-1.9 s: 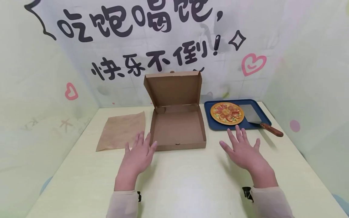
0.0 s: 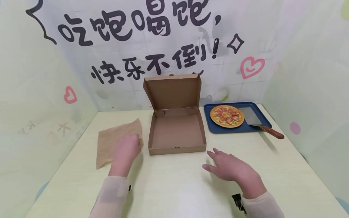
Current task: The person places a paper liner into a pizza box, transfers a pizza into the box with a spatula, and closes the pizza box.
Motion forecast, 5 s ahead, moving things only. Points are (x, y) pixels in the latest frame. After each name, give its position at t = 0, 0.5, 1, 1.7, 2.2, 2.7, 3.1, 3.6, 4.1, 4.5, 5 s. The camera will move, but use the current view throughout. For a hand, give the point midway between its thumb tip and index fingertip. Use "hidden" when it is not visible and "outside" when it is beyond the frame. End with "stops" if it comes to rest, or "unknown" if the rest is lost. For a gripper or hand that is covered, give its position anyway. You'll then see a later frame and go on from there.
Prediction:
brown paper liner: (118, 140) (133, 134) (144, 133) (156, 133) (160, 133) (167, 132) (173, 129) (176, 128) (175, 131) stops
left hand: (132, 145) (141, 140) (150, 142) (165, 148) (169, 149) (153, 146) stops
right hand: (200, 160) (199, 158) (189, 154) (169, 142) (175, 145) (185, 140) (190, 138) (193, 135) (192, 137) (194, 135) (197, 138)

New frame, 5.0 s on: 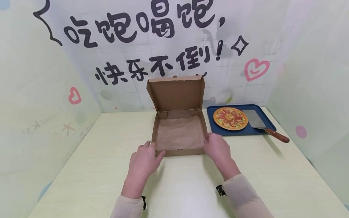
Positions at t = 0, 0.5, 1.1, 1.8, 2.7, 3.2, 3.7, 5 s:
metal spatula with wooden handle: (263, 128) (263, 128) (263, 128) (263, 128) (262, 127) (262, 127) (263, 127) (255, 134)
left hand: (155, 148) (156, 145) (156, 145) (153, 146) (155, 144) (158, 147) (160, 148) (157, 142)
right hand: (201, 140) (210, 140) (224, 142) (247, 132) (267, 135) unknown

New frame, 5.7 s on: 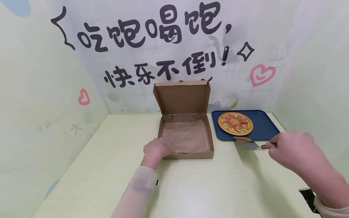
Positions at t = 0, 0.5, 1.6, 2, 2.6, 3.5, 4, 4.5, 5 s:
metal spatula with wooden handle: (254, 147) (253, 147) (250, 146) (249, 145) (248, 144) (245, 140) (243, 137) stops
right hand: (263, 146) (265, 150) (255, 152) (253, 153) (252, 152) (247, 148) (244, 145) stops

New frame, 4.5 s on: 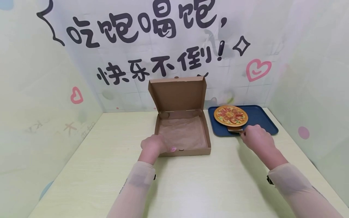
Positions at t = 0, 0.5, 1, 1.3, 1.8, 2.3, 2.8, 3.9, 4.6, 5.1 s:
round pizza: (231, 116) (231, 116) (231, 116) (231, 116) (231, 117) (232, 120) (232, 119) (234, 114) (224, 124) (213, 126)
metal spatula with wooden handle: (239, 131) (240, 131) (239, 129) (239, 129) (240, 131) (240, 134) (239, 133) (242, 128) (237, 140) (229, 142)
right hand: (239, 140) (239, 138) (238, 136) (238, 136) (239, 139) (239, 141) (235, 136) (241, 132) (239, 144) (232, 147)

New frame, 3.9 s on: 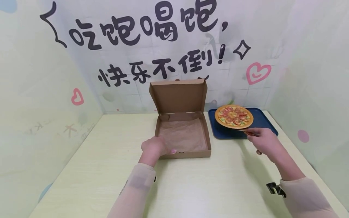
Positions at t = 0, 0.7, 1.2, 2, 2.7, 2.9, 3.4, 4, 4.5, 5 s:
round pizza: (234, 116) (225, 126) (214, 128) (194, 129) (182, 131) stops
metal spatula with wooden handle: (243, 130) (238, 142) (230, 144) (208, 141) (195, 142) (195, 142) (194, 142) (194, 141) (195, 137) (197, 137)
right hand: (241, 134) (239, 147) (233, 150) (209, 147) (193, 144) (193, 145) (191, 144) (193, 142) (194, 133) (199, 131)

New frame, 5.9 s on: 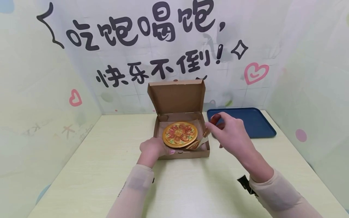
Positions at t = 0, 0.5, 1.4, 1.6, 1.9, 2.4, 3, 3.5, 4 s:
metal spatula with wooden handle: (202, 140) (205, 142) (215, 157) (219, 162) (223, 168) (224, 171) (224, 162) (234, 147) (250, 130)
right hand: (204, 124) (204, 123) (234, 152) (240, 163) (242, 176) (236, 191) (236, 183) (243, 170) (255, 151)

